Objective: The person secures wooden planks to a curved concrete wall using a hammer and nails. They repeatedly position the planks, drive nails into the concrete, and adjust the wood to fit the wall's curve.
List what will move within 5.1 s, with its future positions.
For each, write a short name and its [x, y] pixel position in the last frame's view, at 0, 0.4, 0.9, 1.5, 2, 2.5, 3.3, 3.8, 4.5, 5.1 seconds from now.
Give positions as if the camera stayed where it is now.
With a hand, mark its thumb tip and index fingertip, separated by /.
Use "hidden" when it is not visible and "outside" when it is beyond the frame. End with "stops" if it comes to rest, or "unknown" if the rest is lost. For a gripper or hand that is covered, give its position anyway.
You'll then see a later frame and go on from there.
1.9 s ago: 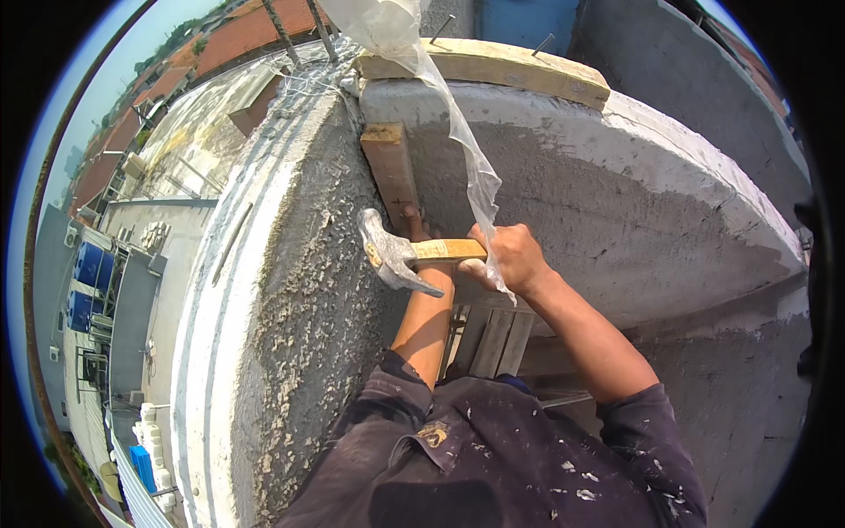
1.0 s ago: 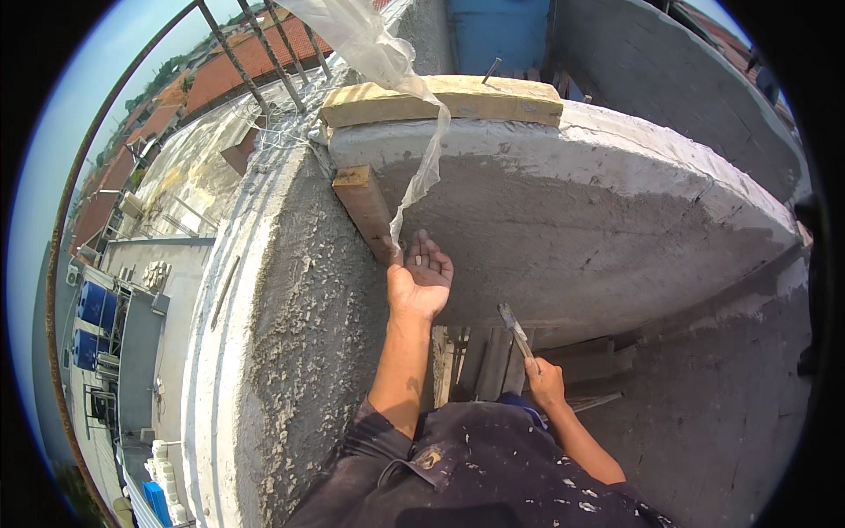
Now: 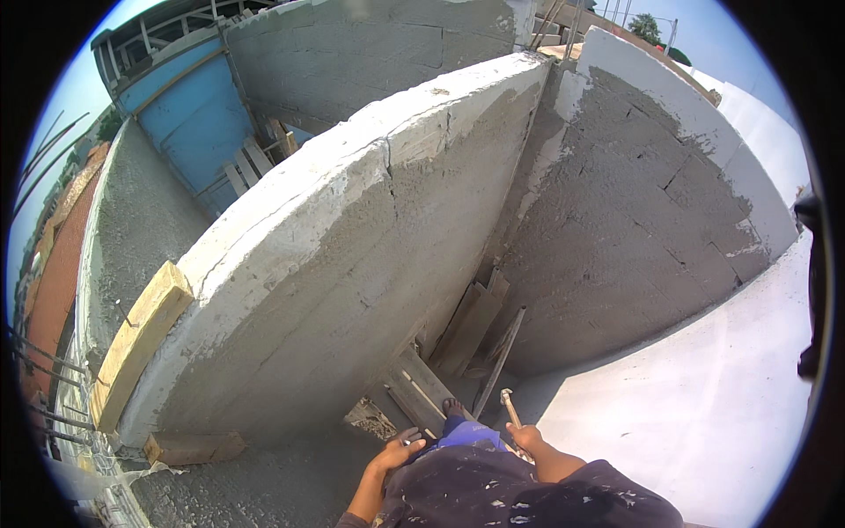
claw hammer with wooden handle: [511, 409] hidden hidden hidden [488, 393] [508, 433] [500, 385] [510, 390] [530, 341] [574, 364]
short yellow wooden plank with nails: [136, 341] [136, 341] [136, 341] [136, 341] [136, 341] [136, 341] [136, 341] [136, 341] [418, 200] [530, 366]
white cigarette: [407, 442] [500, 445] [521, 392] [568, 411] [527, 497] outside [569, 492] [567, 478] stops
left hand: [425, 444]/[417, 430] outside/[515, 454] [552, 496]/[555, 385] outside/[603, 461] outside outside/[522, 521] outside [141, 354]/[85, 290] [440, 215]/[397, 161] [532, 364]/[505, 350]
right hand: [507, 426]/[516, 442] [499, 433]/[512, 439] [506, 429]/[513, 441] [509, 437]/[520, 446] [489, 409]/[500, 417] [504, 446]/[510, 459] [498, 401]/[504, 412] [506, 405]/[510, 415] [519, 359]/[520, 372] [552, 390]/[557, 386]

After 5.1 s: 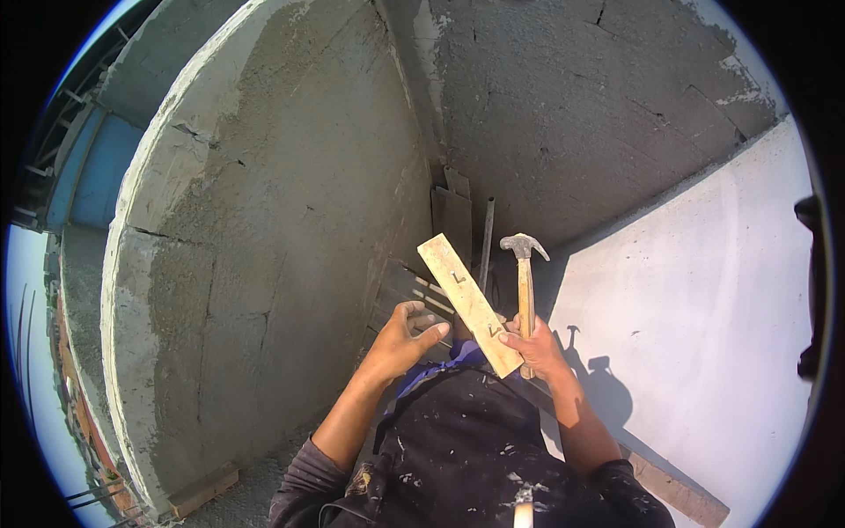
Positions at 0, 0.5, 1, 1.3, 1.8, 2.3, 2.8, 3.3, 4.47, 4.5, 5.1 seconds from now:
claw hammer with wooden handle: [526, 290] [576, 342] [565, 356] [562, 351] [559, 355] [553, 330] [541, 295] [485, 161] outside outside outside
short yellow wooden plank with nails: [470, 305] [546, 341] [539, 362] [541, 367] [540, 373] [527, 339] [513, 304] [440, 156] outside outside outside
white cigarette: [524, 512] [527, 522] [146, 231] [110, 204] [104, 208] [102, 212] [100, 220] [238, 216] [377, 35] [379, 34] [383, 19]
left hand: [444, 326]/[418, 307] outside/[542, 479] [275, 274]/[161, 145] [125, 181]/[92, 176] [130, 182]/[98, 188] [140, 185]/[104, 191] [145, 187]/[112, 188] [274, 192]/[260, 167] [417, 26]/[394, 25] [417, 23]/[395, 22] [403, 11]/[386, 11]
right hand: [499, 335]/[511, 321] [553, 347]/[553, 354] [545, 364]/[548, 375] [545, 372]/[558, 378] [545, 375]/[560, 381] [538, 356]/[548, 365] [520, 324]/[529, 327] [448, 188]/[460, 188] outside outside outside

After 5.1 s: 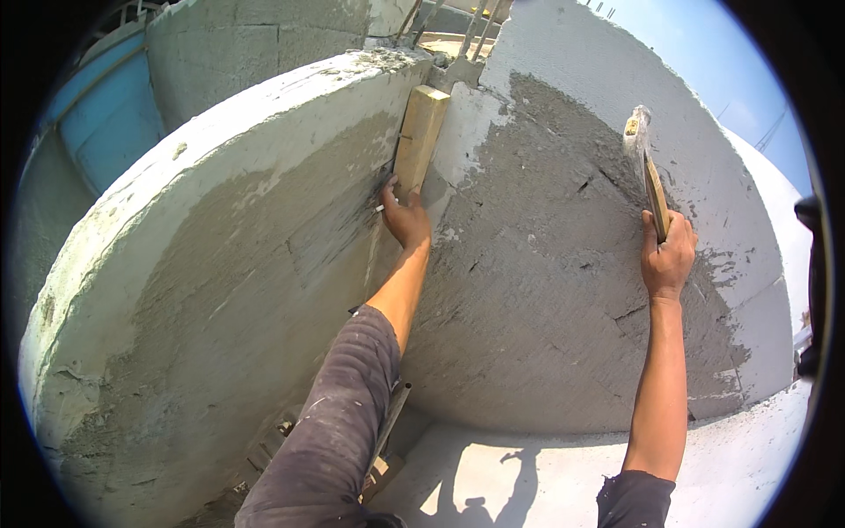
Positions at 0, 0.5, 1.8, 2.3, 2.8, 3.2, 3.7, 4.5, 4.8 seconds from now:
claw hammer with wooden handle: [651, 178] [645, 174] [502, 192] [477, 125] [434, 176] [324, 268] [294, 235] [369, 195] [424, 291]
short yellow wooden plank with nails: [417, 145] [411, 144] [428, 147] [427, 149] [434, 148] [420, 153] [415, 154] [409, 151] [404, 146]
left hand: [415, 189]/[396, 177] [408, 188]/[389, 179] [427, 173]/[406, 193] [423, 172]/[406, 191] [424, 180]/[401, 202] [422, 179]/[398, 196] [415, 179]/[397, 198] [404, 183]/[398, 189] [406, 174]/[391, 194]
right hand: [645, 211]/[661, 215] [641, 212]/[658, 215] [503, 233]/[502, 227] [474, 158]/[483, 149] [459, 216]/[467, 194] [389, 244]/[392, 228] [377, 234]/[384, 212] [409, 259]/[426, 227] [420, 303]/[408, 315]

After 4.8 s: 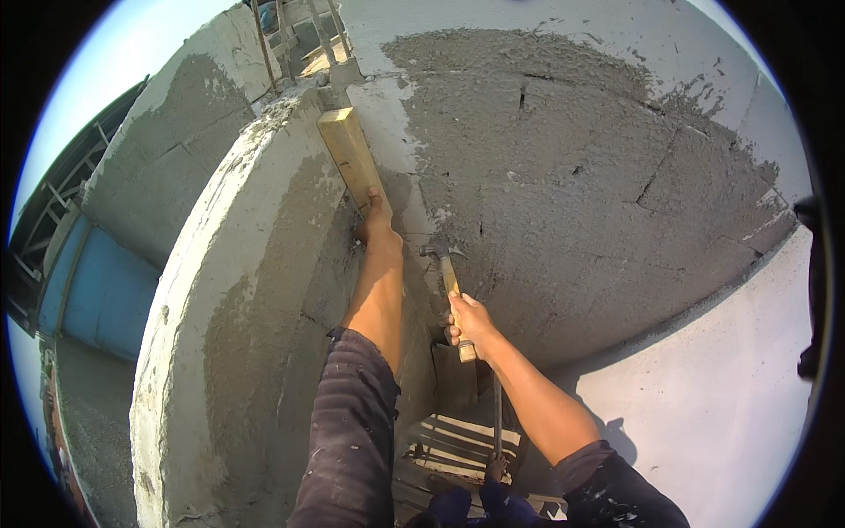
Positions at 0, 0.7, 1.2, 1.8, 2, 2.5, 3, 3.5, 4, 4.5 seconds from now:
claw hammer with wooden handle: [449, 277] [407, 264] [448, 245] [513, 81] [385, 161] [384, 129] [514, 148] [398, 149] [411, 138] [415, 159]
short yellow wooden plank with nails: [354, 164] [346, 164] [358, 164] [380, 150] stops
left hand: [371, 187]/[372, 210] [365, 184]/[368, 214] [376, 184]/[368, 211] [392, 175]/[381, 215] stops
right hand: [451, 290]/[448, 307] [412, 261]/[407, 271] [444, 278]/[445, 274] [396, 210]/[403, 173] [422, 186]/[433, 171] [426, 176]/[436, 160] [406, 204]/[407, 180] [450, 180]/[449, 164] [411, 193]/[413, 167] [444, 192]/[455, 174]

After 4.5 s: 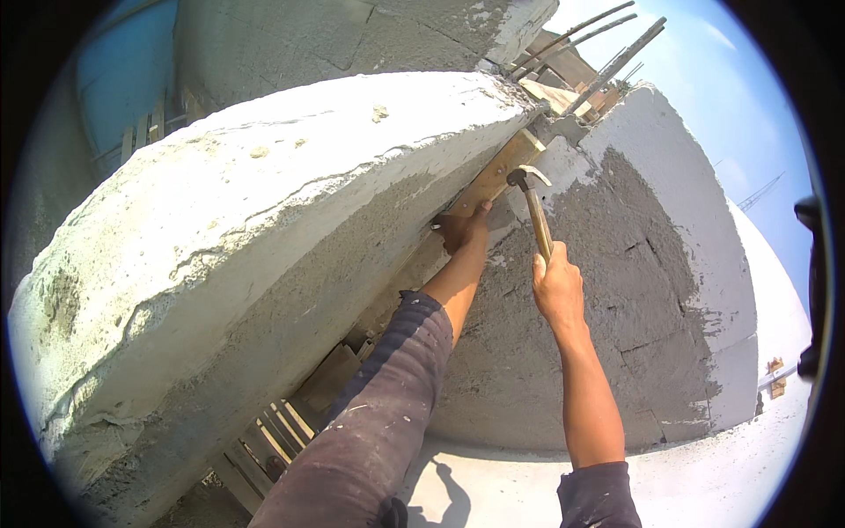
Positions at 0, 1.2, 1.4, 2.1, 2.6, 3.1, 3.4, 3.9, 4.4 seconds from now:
claw hammer with wooden handle: [537, 215] [430, 255] [391, 249] [438, 252] [431, 255] [429, 265] [346, 345] [370, 318] [431, 240]
left hand: [485, 201]/[434, 218] [499, 144]/[517, 122] [504, 147]/[517, 121] stops
right hand: [537, 254]/[551, 248] [425, 284]/[437, 296] [410, 273]/[416, 277] [435, 285]/[442, 295] [425, 290]/[430, 295] [420, 291]/[423, 295] [399, 270]/[410, 277] [414, 269]/[426, 272] [422, 272]/[425, 282]

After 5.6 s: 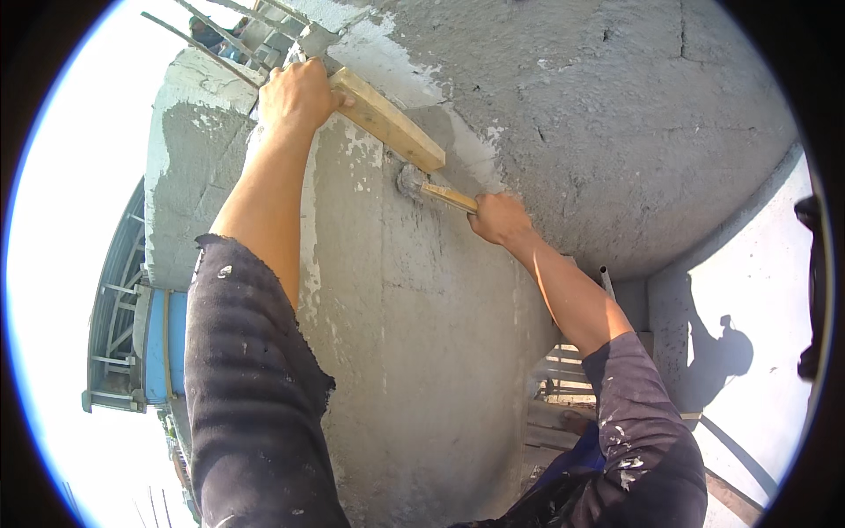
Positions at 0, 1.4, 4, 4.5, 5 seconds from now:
claw hammer with wooden handle: [440, 193] [668, 434] hidden hidden hidden
white cigarette: hidden hidden hidden [565, 486] outside
long reddish-brown wooden plank: [730, 498] [730, 498] hidden [625, 500] outside
left hand: [347, 101]/[315, 83] [346, 87]/[311, 63] outside/[285, 501] [612, 483]/[575, 479] outside
right hand: [475, 214]/[486, 216] [666, 442]/[661, 460] unknown

